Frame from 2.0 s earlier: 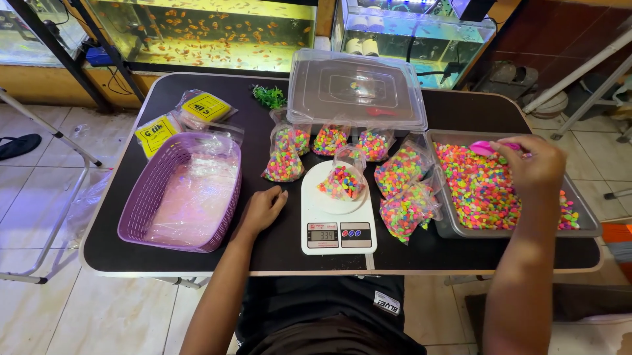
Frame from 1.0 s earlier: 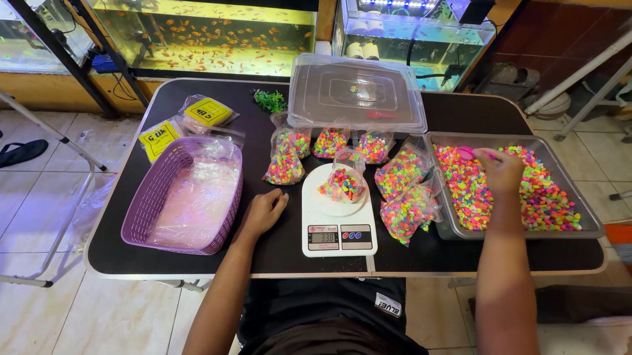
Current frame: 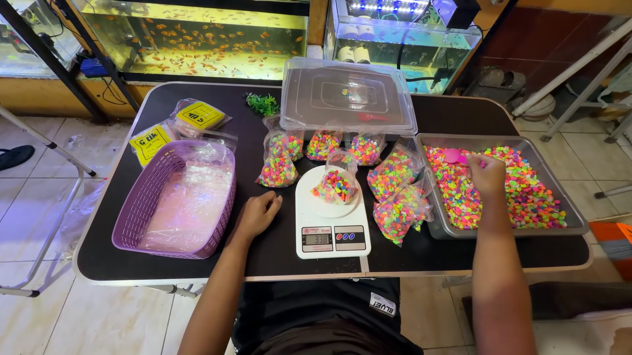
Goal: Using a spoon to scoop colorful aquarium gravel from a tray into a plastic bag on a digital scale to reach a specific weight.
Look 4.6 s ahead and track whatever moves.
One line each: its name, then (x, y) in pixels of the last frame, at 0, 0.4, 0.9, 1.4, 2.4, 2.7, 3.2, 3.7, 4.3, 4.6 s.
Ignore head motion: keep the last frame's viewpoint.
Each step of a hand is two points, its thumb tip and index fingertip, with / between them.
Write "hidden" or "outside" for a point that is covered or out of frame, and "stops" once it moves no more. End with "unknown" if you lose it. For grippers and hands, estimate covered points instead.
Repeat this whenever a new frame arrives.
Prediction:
pink plastic spoon: (462, 158) (458, 158) (454, 159) (450, 160) (454, 162) (463, 156) (463, 149) (404, 149) (357, 167) (351, 161)
right hand: (466, 157)/(465, 156) (459, 159)/(460, 157) (460, 161)/(456, 160) (457, 159)/(453, 159) (459, 160)/(456, 160) (471, 159)/(469, 160) (474, 148)/(470, 153) (418, 142)/(410, 145) (362, 158)/(364, 160) (358, 164)/(360, 165)

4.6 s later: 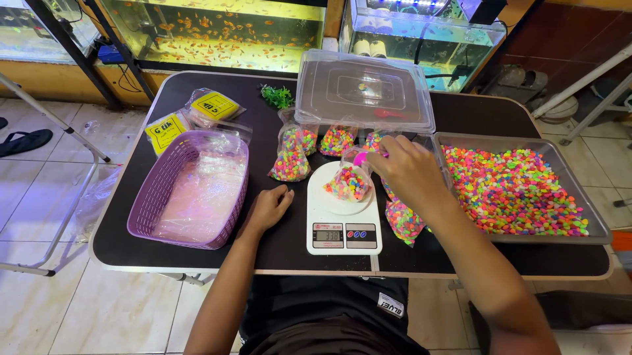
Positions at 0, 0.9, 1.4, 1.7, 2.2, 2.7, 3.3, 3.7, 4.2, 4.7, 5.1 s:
pink plastic spoon: (366, 157) (492, 175) (486, 174) (486, 175) (491, 182) (489, 181) (494, 186) (498, 180) (494, 183) stops
right hand: (373, 161)/(376, 161) (490, 179)/(503, 176) (485, 162)/(502, 164) (487, 169)/(496, 180) (500, 171)/(516, 171) (490, 169)/(497, 184) (500, 179)/(511, 181) (500, 171)/(503, 177) (496, 175)/(496, 188) (495, 174)/(491, 192) (501, 178)/(500, 194)

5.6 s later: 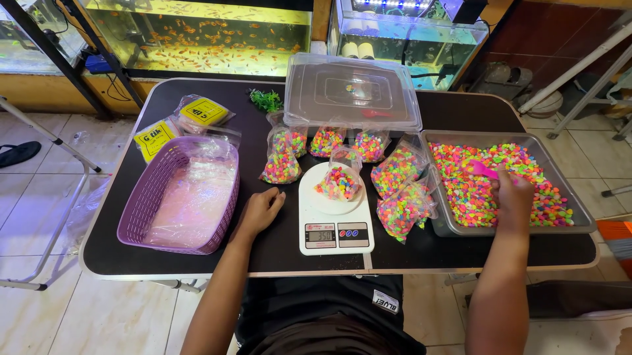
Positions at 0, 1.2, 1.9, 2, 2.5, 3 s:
pink plastic spoon: (487, 173) (492, 159) (376, 161) (371, 161) (356, 165) (478, 187)
right hand: (501, 165)/(495, 184) (507, 161)/(502, 174) (390, 150)/(389, 161) (381, 151)/(382, 162) (363, 172)/(365, 172) (485, 186)/(490, 195)

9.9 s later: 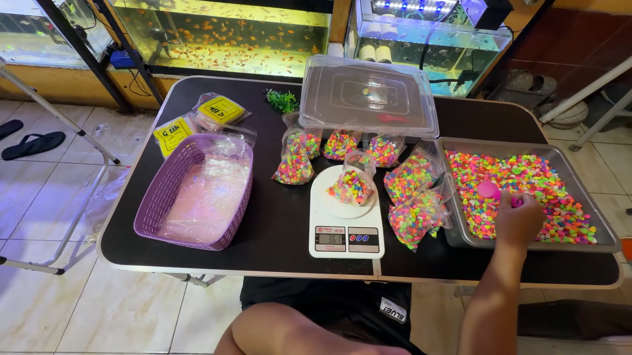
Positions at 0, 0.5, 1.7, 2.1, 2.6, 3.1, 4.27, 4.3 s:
pink plastic spoon: (496, 193) (491, 192) (482, 190) (482, 191) (483, 188) (493, 182) (370, 170) (370, 170)
right hand: (508, 194)/(505, 206) (497, 191)/(498, 206) (491, 190)/(496, 215) (490, 191)/(496, 215) (493, 191)/(498, 216) (505, 186)/(495, 200) (380, 169)/(385, 172) (379, 171)/(385, 173)

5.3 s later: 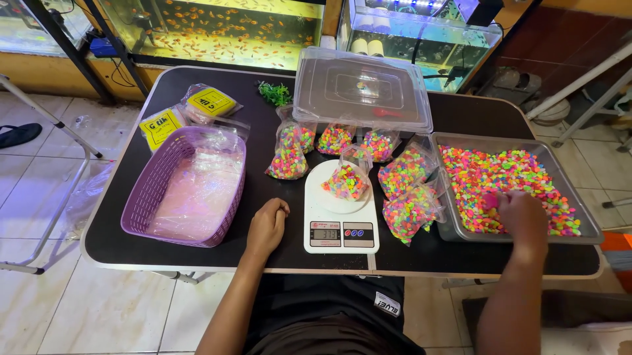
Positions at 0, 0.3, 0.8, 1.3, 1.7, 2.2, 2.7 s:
pink plastic spoon: (495, 200) (486, 192) (492, 182) (461, 177) (386, 166) (368, 167) (491, 206)
right hand: (497, 193)/(501, 203) (495, 187)/(493, 212) (506, 185)/(500, 204) (475, 173)/(465, 189) (398, 158)/(388, 161) (373, 171)/(378, 175) (492, 199)/(507, 219)

